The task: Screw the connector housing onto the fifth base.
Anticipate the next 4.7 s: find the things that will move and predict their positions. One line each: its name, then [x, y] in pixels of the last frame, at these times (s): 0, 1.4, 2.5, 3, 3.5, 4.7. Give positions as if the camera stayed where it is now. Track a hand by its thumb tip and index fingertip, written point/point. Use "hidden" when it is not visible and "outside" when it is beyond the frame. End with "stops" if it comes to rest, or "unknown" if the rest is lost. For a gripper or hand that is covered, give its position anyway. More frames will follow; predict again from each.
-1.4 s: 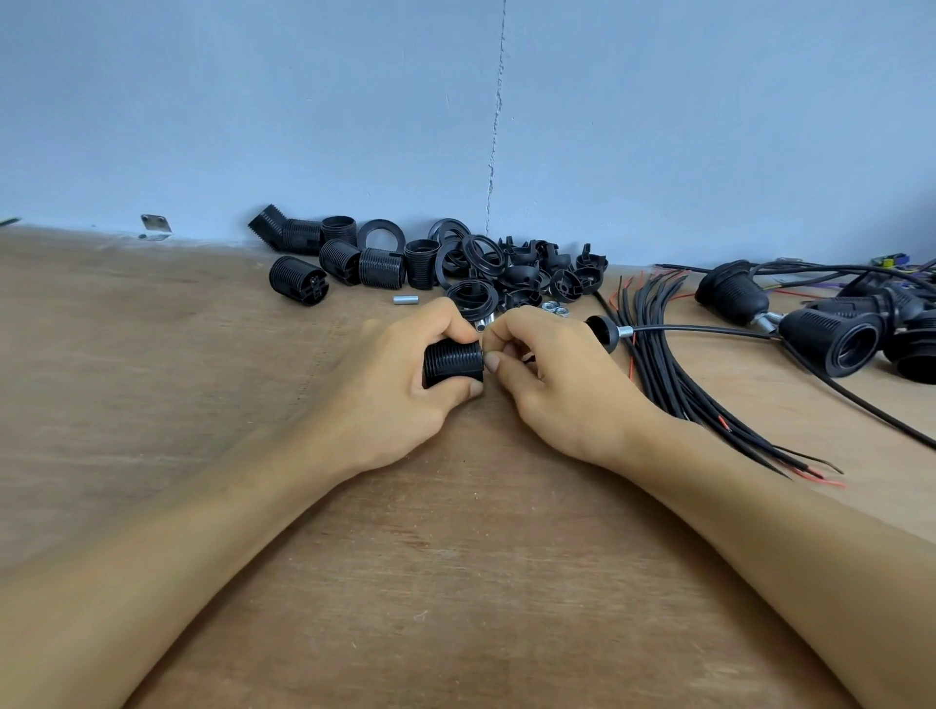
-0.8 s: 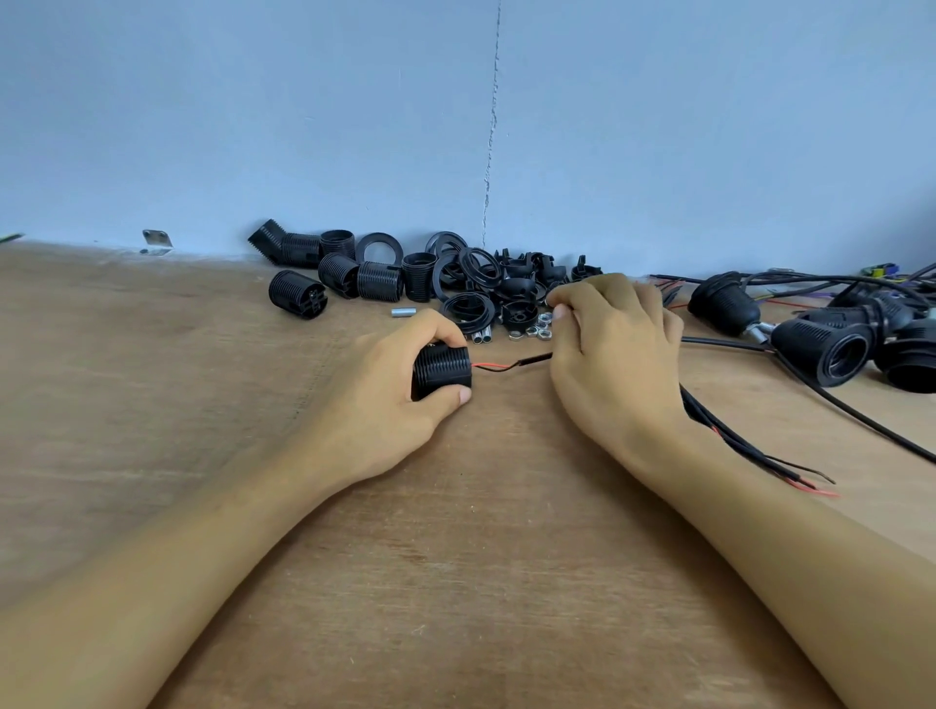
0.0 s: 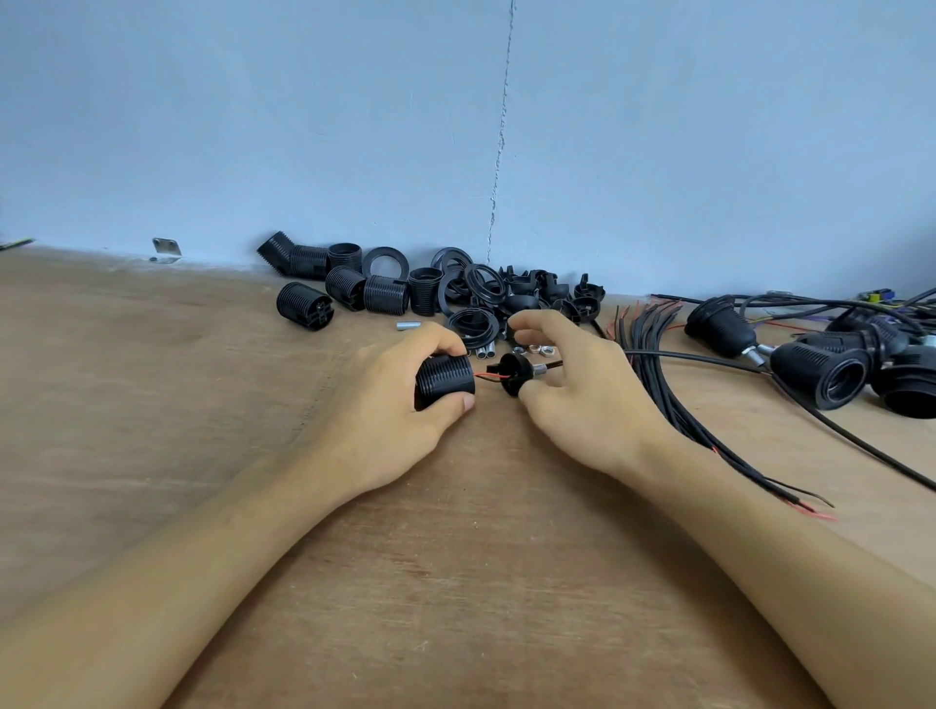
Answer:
black threaded socket body: [445, 380] [450, 378] [451, 375] [454, 370] [481, 371] [454, 367]
black socket cap with metal stem: [516, 374] [500, 375] [498, 376] [496, 372] [512, 366] [484, 365]
left hand: [469, 396]/[464, 357] [461, 408]/[471, 345] [466, 388]/[472, 349] [466, 373]/[468, 344] [475, 355]/[484, 356] [439, 323]/[447, 357]
right hand: [533, 384]/[503, 324] [487, 379]/[488, 351] [491, 403]/[478, 357] [483, 402]/[476, 364] [461, 400]/[496, 361] [474, 388]/[487, 381]

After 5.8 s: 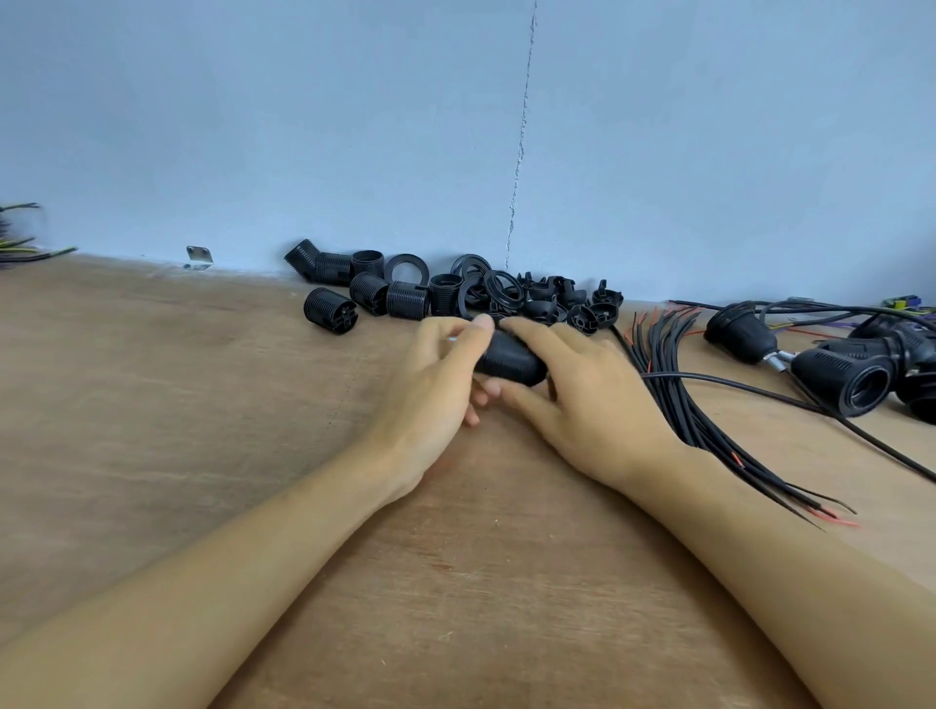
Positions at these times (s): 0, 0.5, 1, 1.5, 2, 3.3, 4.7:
black threaded socket body: [502, 354] [532, 326] [524, 328] [515, 338] [508, 355] [504, 354] [509, 348]
black socket cap with metal stem: [532, 367] [556, 341] [552, 344] [544, 353] [542, 365] [540, 358] [549, 356]
black two-wire cable: [705, 377] [726, 379] [728, 382] [731, 384] [734, 388] [730, 390] [740, 391]
black socket shade ring: [493, 331] [494, 331] [496, 301] [487, 332] [478, 350] [479, 351] [483, 345]
left hand: [486, 317]/[485, 338] [491, 313]/[467, 338] [496, 305]/[486, 323] [485, 328]/[489, 346] [482, 338]/[486, 319] [470, 338]/[473, 316] [486, 330]/[497, 303]
right hand: [491, 383]/[502, 321] [527, 350]/[547, 296] [522, 354]/[531, 301] [515, 366]/[522, 307] [508, 382]/[521, 326] [515, 364]/[523, 336] [529, 342]/[531, 344]

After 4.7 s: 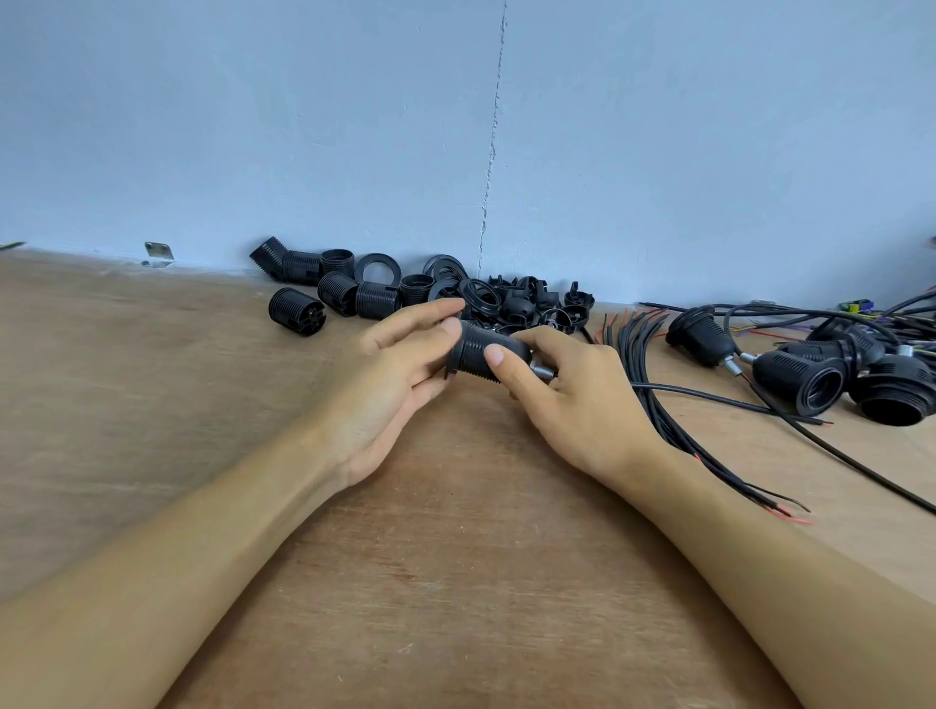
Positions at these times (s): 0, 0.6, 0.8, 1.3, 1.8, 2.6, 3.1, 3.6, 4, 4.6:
black threaded socket body: [478, 351] [480, 363] [483, 352] [462, 381] [484, 355] [468, 373] [485, 354] [485, 350] [483, 352] [498, 314]
black socket cap with metal stem: [518, 358] [512, 371] [521, 359] [503, 378] [522, 354] [504, 370] [521, 354] [522, 349] [521, 347] [523, 295]
black two-wire cable: [702, 393] [701, 395] [708, 396] [702, 396] [716, 392] [711, 391] [721, 403] [730, 403] [735, 402] [736, 397]
black socket shade ring: [452, 348] [454, 358] [458, 352] [442, 381] [465, 352] [447, 376] [467, 349] [460, 347] [457, 353] [477, 325]
left hand: [454, 332]/[465, 305] [449, 335]/[467, 320] [432, 299]/[459, 337] [431, 291]/[460, 324] [414, 300]/[445, 343] [468, 338]/[460, 306] [448, 316]/[451, 341] [470, 317]/[455, 333] [469, 339]/[466, 315] [468, 314]/[477, 306]
right hand: [497, 345]/[500, 346] [505, 336]/[516, 392] [515, 326]/[509, 362] [483, 360]/[479, 367] [499, 343]/[500, 341] [486, 367]/[485, 354] [500, 341]/[501, 338] [506, 335]/[494, 329] [505, 332]/[503, 333] [492, 308]/[488, 345]

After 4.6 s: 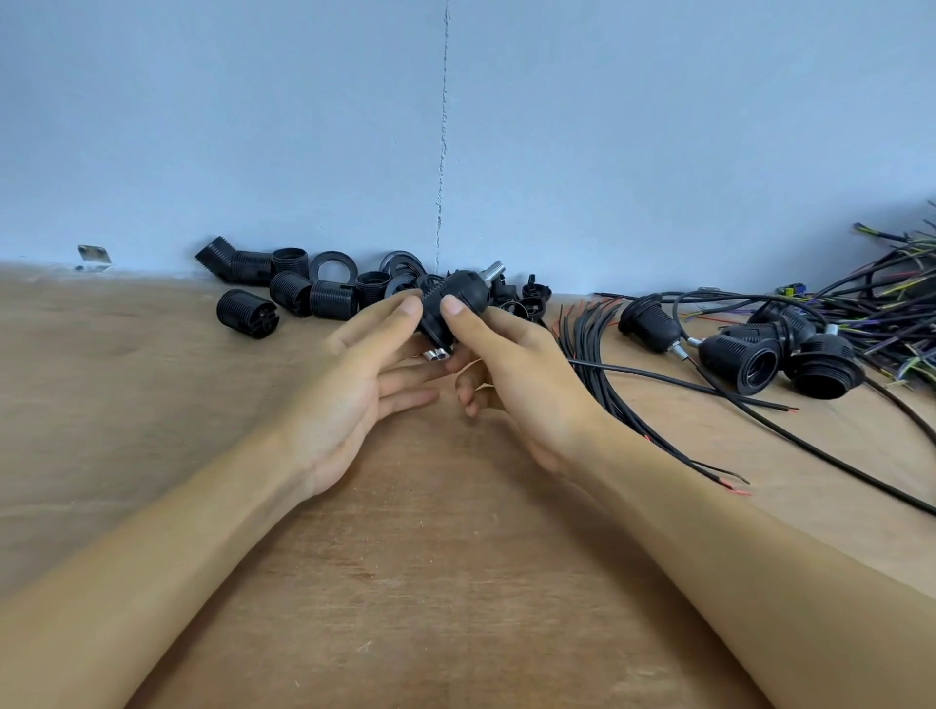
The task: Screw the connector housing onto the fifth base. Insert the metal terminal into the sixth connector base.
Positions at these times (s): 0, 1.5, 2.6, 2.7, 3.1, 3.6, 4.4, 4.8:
black threaded socket body: [446, 308] [624, 304] stops
black socket cap with metal stem: [471, 288] [659, 306] hidden hidden hidden [643, 332] stops
black two-wire cable: [665, 379] [788, 423] [748, 414] stops
black socket shade ring: [430, 320] [612, 306] [623, 299] stops
black two-wire cable: hidden hidden hidden hidden [559, 304] [532, 409] [512, 438] [512, 438]
small black socket cap: hidden hidden hidden hidden hidden hidden [458, 299] [414, 361]
left hand: [419, 310]/[431, 301] [453, 384]/[458, 359] [462, 402]/[472, 390] [463, 403]/[473, 393] [445, 384]/[453, 374] [420, 369]/[415, 328] [451, 348]/[431, 300] [436, 363]/[429, 347]
right hand: [444, 302]/[441, 340] [652, 278]/[659, 303] [578, 336]/[584, 337] [571, 339]/[584, 339] [580, 322]/[592, 334] [538, 340]/[541, 330] [460, 289]/[457, 300] [487, 331]/[483, 333]

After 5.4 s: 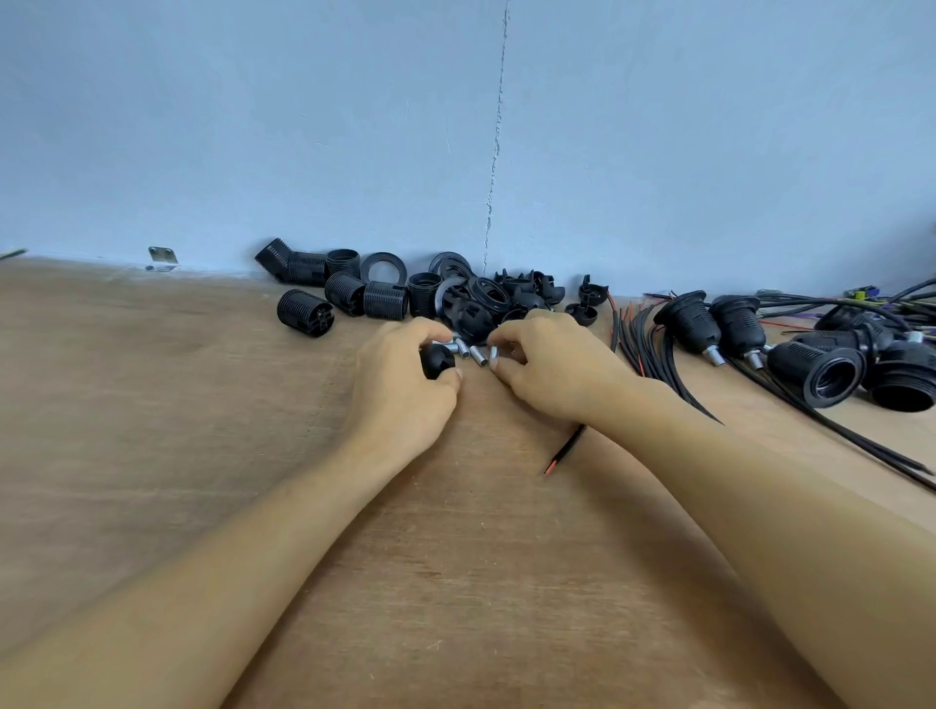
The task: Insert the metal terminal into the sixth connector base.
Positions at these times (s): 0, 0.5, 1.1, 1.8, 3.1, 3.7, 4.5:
small black socket cap: [437, 360] [456, 361] [466, 381] [468, 378] [451, 380] hidden hidden
threaded metal tube: [491, 355] [508, 349] [509, 379] [509, 364] [502, 363] [503, 364] [509, 355]
left hand: [456, 368]/[455, 333] [466, 370]/[468, 331] [502, 370]/[499, 370] [506, 372]/[518, 367] [501, 367]/[516, 361] [508, 370]/[507, 358] [507, 364]/[505, 354]
right hand: [492, 358]/[487, 342] [508, 356]/[499, 327] [512, 398]/[509, 371] [521, 359]/[516, 347] [518, 363]/[506, 355] [510, 341]/[516, 373] [529, 359]/[508, 343]

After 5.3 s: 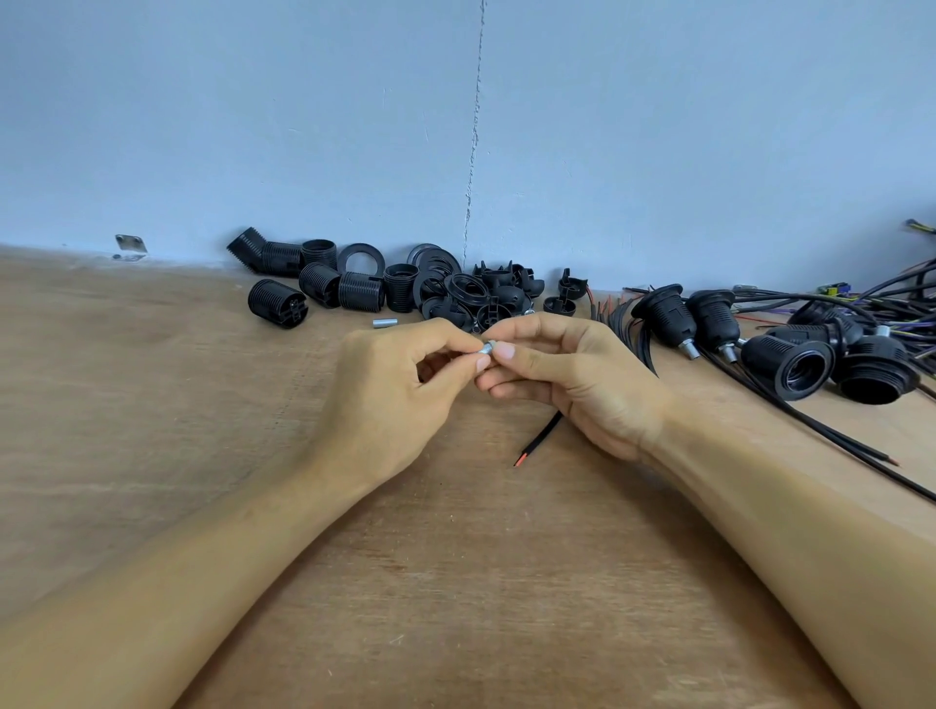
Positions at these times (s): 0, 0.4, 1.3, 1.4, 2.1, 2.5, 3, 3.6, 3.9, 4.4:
left hand: [479, 353]/[486, 345] [477, 351]/[478, 342] [490, 365]/[482, 356] [491, 365]/[482, 352] [479, 346]/[486, 339] [474, 346]/[480, 336] [468, 329]/[473, 343] [467, 329]/[472, 345] [471, 334]/[474, 345] [482, 350]/[474, 345]
right hand: [501, 354]/[485, 341] [500, 351]/[484, 334] [493, 338]/[487, 358] [491, 336]/[494, 369] [503, 344]/[480, 347] [501, 346]/[477, 347] [495, 336]/[475, 342] [493, 337]/[476, 335] [489, 336]/[477, 345] [489, 320]/[488, 347]

